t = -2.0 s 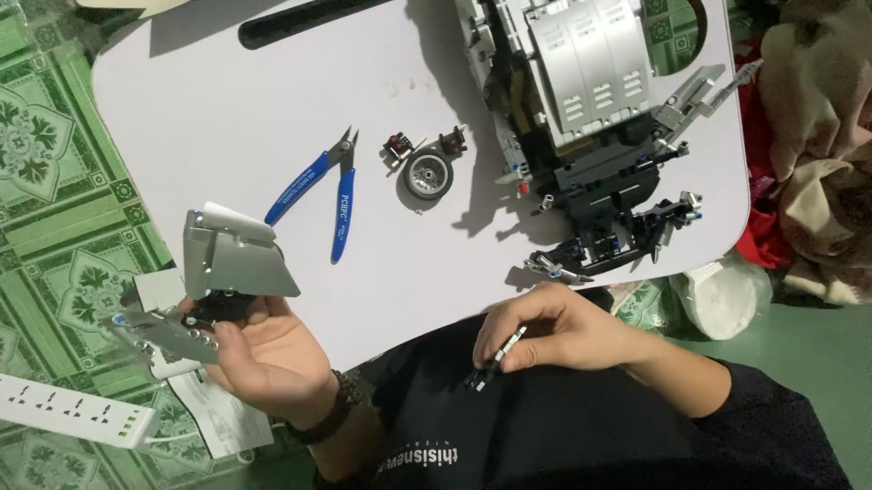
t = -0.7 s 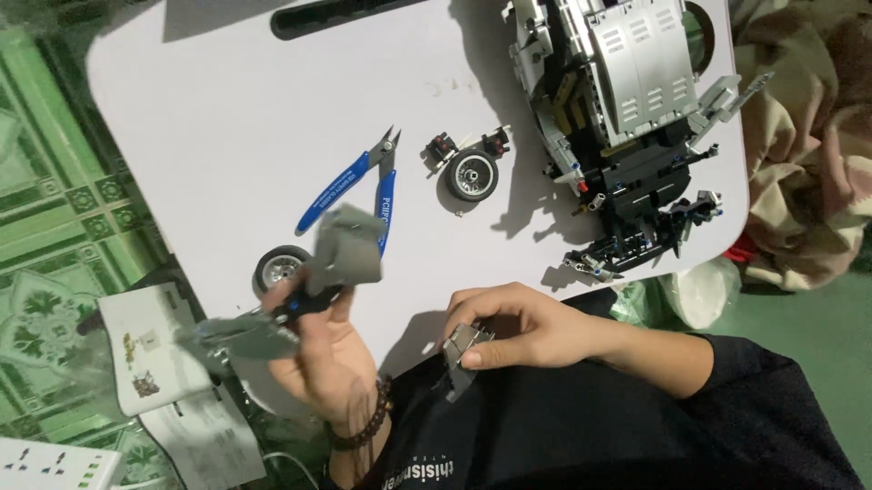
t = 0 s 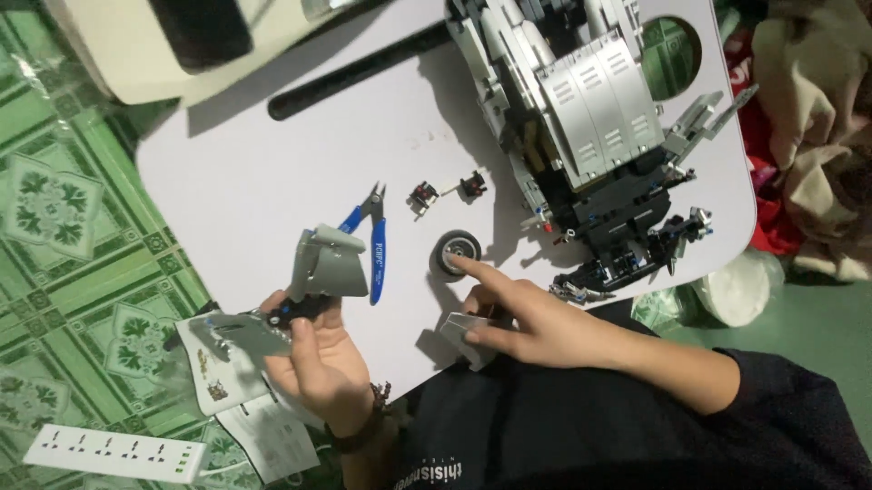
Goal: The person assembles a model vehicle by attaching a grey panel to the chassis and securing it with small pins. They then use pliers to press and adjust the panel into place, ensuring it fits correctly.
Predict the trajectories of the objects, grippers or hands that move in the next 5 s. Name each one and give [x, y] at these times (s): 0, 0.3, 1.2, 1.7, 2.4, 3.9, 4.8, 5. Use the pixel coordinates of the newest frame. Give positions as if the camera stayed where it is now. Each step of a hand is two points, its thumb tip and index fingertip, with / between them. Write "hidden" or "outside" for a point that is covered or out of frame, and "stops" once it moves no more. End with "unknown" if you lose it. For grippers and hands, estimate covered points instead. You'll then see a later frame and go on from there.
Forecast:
large grey winged panel assembly: [293, 302] [392, 270] [440, 295] [488, 328] [510, 360] [438, 273] [437, 294] [440, 287]
small grey panel piece: [470, 338] [442, 307] [482, 293] [500, 297] [525, 302] [456, 305] [463, 308] [465, 297]
left hand: [312, 326]/[281, 290] [405, 300]/[384, 260] [450, 343]/[434, 282] [503, 371]/[474, 346] [476, 368]/[504, 349] [418, 318]/[427, 270] [450, 346]/[426, 286] [444, 337]/[426, 279]
right hand: [476, 339]/[449, 256] [455, 327]/[449, 292] [485, 322]/[486, 217] [481, 315]/[493, 245] [560, 323]/[495, 225] [485, 316]/[487, 220] [487, 299]/[481, 264] [484, 284]/[483, 263]

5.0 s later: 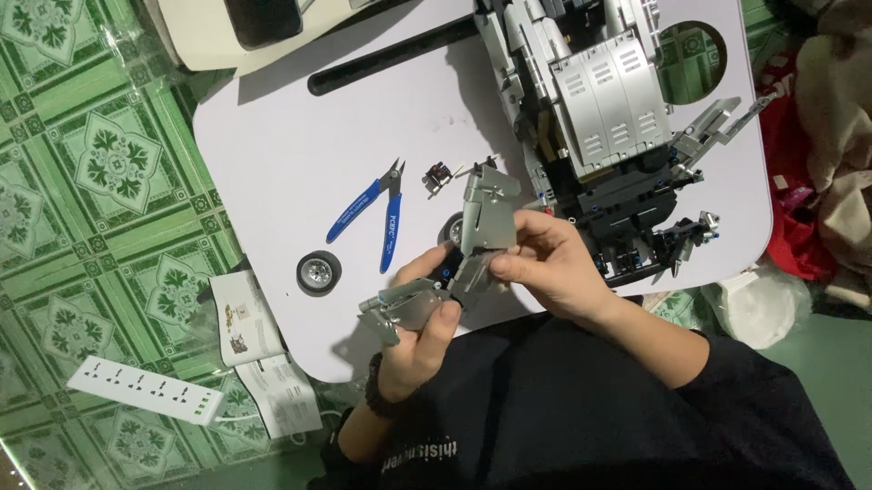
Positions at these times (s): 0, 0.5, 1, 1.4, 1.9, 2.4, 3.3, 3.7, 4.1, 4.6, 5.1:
large grey winged panel assembly: [450, 263] [480, 308] [492, 342] [494, 349] [495, 359] [497, 361] [506, 378] [506, 377] [508, 383] [512, 390] [509, 363]
left hand: [446, 309]/[436, 254] [489, 332]/[478, 283] [467, 322]/[485, 308] [471, 335]/[487, 320] [476, 331]/[489, 329] [480, 339]/[486, 333] [489, 356]/[481, 354] [484, 360]/[479, 345] [488, 361]/[485, 353] [492, 363]/[487, 354] [475, 341]/[492, 335]
right hand: [493, 266]/[495, 246] [506, 310]/[493, 260] [514, 293]/[492, 291] [522, 278]/[490, 297] [567, 326]/[493, 323] [577, 333]/[495, 328] [511, 356]/[498, 354] [517, 358]/[502, 356] [552, 354]/[505, 365] [514, 372]/[509, 366] [549, 355]/[508, 332]

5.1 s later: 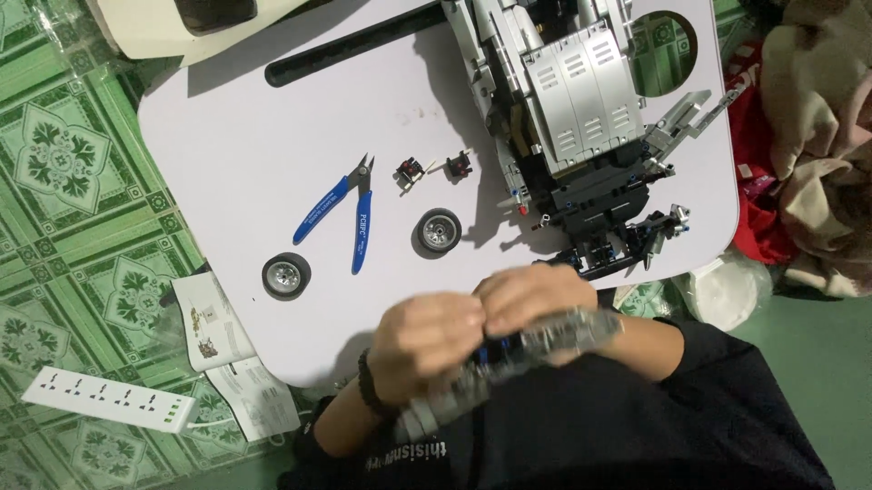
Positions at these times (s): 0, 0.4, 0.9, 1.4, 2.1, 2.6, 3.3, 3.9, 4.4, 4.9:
large grey winged panel assembly: [501, 361] [453, 253] [448, 254] [452, 259] [464, 271] [477, 307] [519, 382] [489, 313] [472, 276] [467, 324]
small grey panel piece: hidden [463, 267] [459, 267] [463, 272] [471, 285] hidden hidden hidden [487, 308] [487, 304]
left hand: [465, 339]/[483, 332] [417, 293]/[429, 247] [458, 291]/[438, 259] [458, 287]/[442, 262] [475, 293]/[453, 273] [484, 322]/[466, 295] [501, 359]/[501, 359] [491, 351]/[471, 304] [415, 276]/[462, 245] [467, 362]/[442, 287]
right hand: [543, 351]/[500, 329] [473, 280]/[496, 191] [481, 280]/[522, 186] [466, 279]/[494, 216] [472, 287]/[499, 232] [497, 313]/[533, 272] [633, 401]/[500, 348] [508, 318]/[592, 249] [474, 273]/[463, 277] [502, 346]/[480, 305]

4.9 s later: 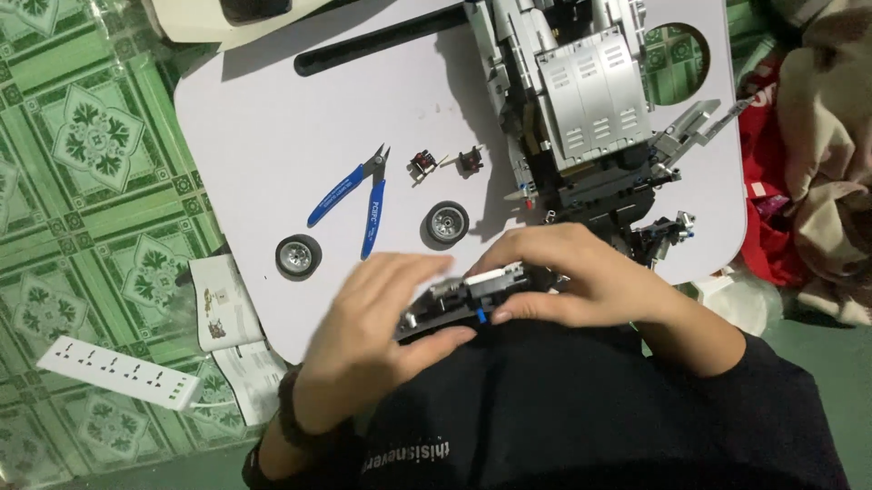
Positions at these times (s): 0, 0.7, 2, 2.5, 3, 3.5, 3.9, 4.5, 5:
large grey winged panel assembly: [470, 299] [491, 305] [480, 276] [485, 269] [502, 276] [541, 270] [672, 244] [674, 277] [657, 271]
small grey panel piece: [490, 282] [498, 294] [480, 257] [481, 238] [499, 263] [547, 296] [669, 263] [677, 295] [655, 286]
left hand: [469, 338]/[448, 264] [493, 322]/[478, 302] [480, 298]/[478, 277] [482, 286]/[475, 264] [486, 294]/[484, 265] [517, 283]/[524, 293] [513, 293]/[525, 240] [610, 285]/[626, 256] [618, 275]/[633, 252]
right hand: [503, 322]/[483, 282] [514, 318]/[496, 289] [497, 288]/[489, 267] [495, 277]/[487, 250] [517, 294]/[491, 206] [598, 321]/[591, 195] [695, 274]/[750, 205] [676, 291]/[707, 227] [657, 282]/[690, 236]

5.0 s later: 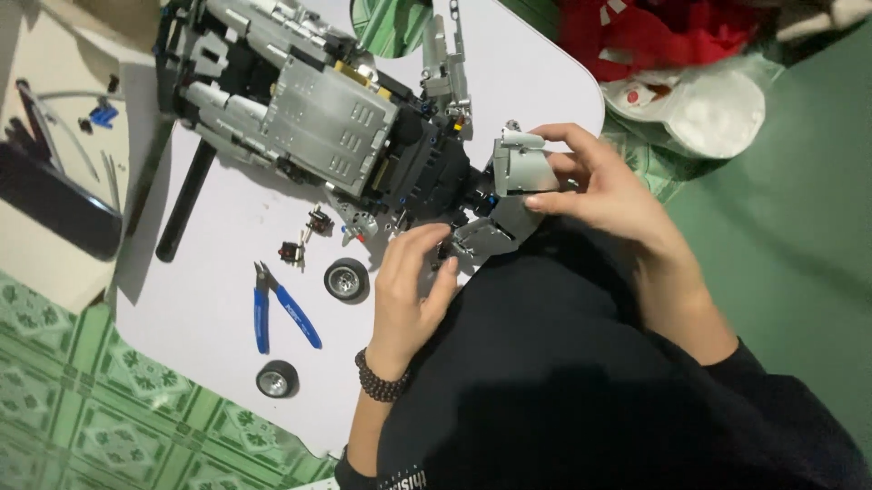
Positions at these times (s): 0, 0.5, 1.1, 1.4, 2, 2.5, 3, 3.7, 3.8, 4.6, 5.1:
large grey winged panel assembly: [504, 207] [500, 205] [483, 199] [477, 208] [478, 205] [476, 204] [470, 202] [466, 205] [465, 204] [477, 209] [493, 186]
small grey panel piece: [514, 220] [512, 216] [495, 207] [486, 218] [490, 214] [487, 214] [481, 213] [477, 212] [475, 212] [484, 217] [495, 212]
left hand: [452, 256]/[448, 226] [458, 254]/[446, 217] [445, 267]/[415, 217] [442, 255]/[412, 222] [444, 246]/[434, 236] [434, 247]/[432, 237] [426, 246]/[429, 251] [424, 244]/[426, 247] [423, 244]/[427, 246] [443, 262]/[409, 245] [498, 199]/[463, 180]
right hand: [530, 203]/[529, 132] [533, 205]/[530, 120] [513, 194]/[507, 106] [502, 207]/[491, 116] [522, 150]/[507, 112] [529, 157]/[502, 120] [526, 155]/[487, 124] [523, 151]/[476, 117] [520, 158]/[474, 115] [521, 162]/[498, 127] [524, 142]/[497, 137]

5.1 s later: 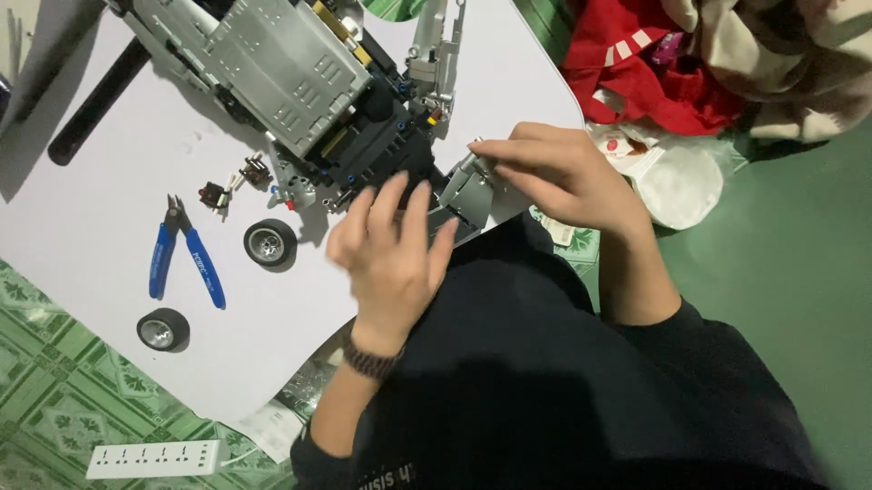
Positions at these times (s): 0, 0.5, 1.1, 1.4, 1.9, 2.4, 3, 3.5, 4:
large grey winged panel assembly: [458, 201] [434, 205] [441, 205] [439, 204] [456, 202] [415, 232] [408, 234] [413, 226] [418, 225]
small grey panel piece: [452, 229] [446, 232] [437, 236] [436, 234] [429, 237] [422, 239] [417, 242] [422, 234] [428, 233]
left hand: [459, 215]/[429, 185] [399, 189]/[421, 210] [404, 186]/[424, 201] [405, 183]/[422, 200] [432, 178]/[434, 202] [313, 301]/[313, 285] [337, 258]/[351, 278] [353, 265]/[353, 263] [379, 276]/[362, 263]
right hand: [502, 165]/[476, 152] [487, 176]/[506, 145] [476, 162]/[486, 153] [480, 159]/[485, 146] [513, 156]/[495, 152] [463, 187]/[444, 152] [470, 187]/[444, 152] [476, 181]/[451, 143] [475, 181]/[448, 135]

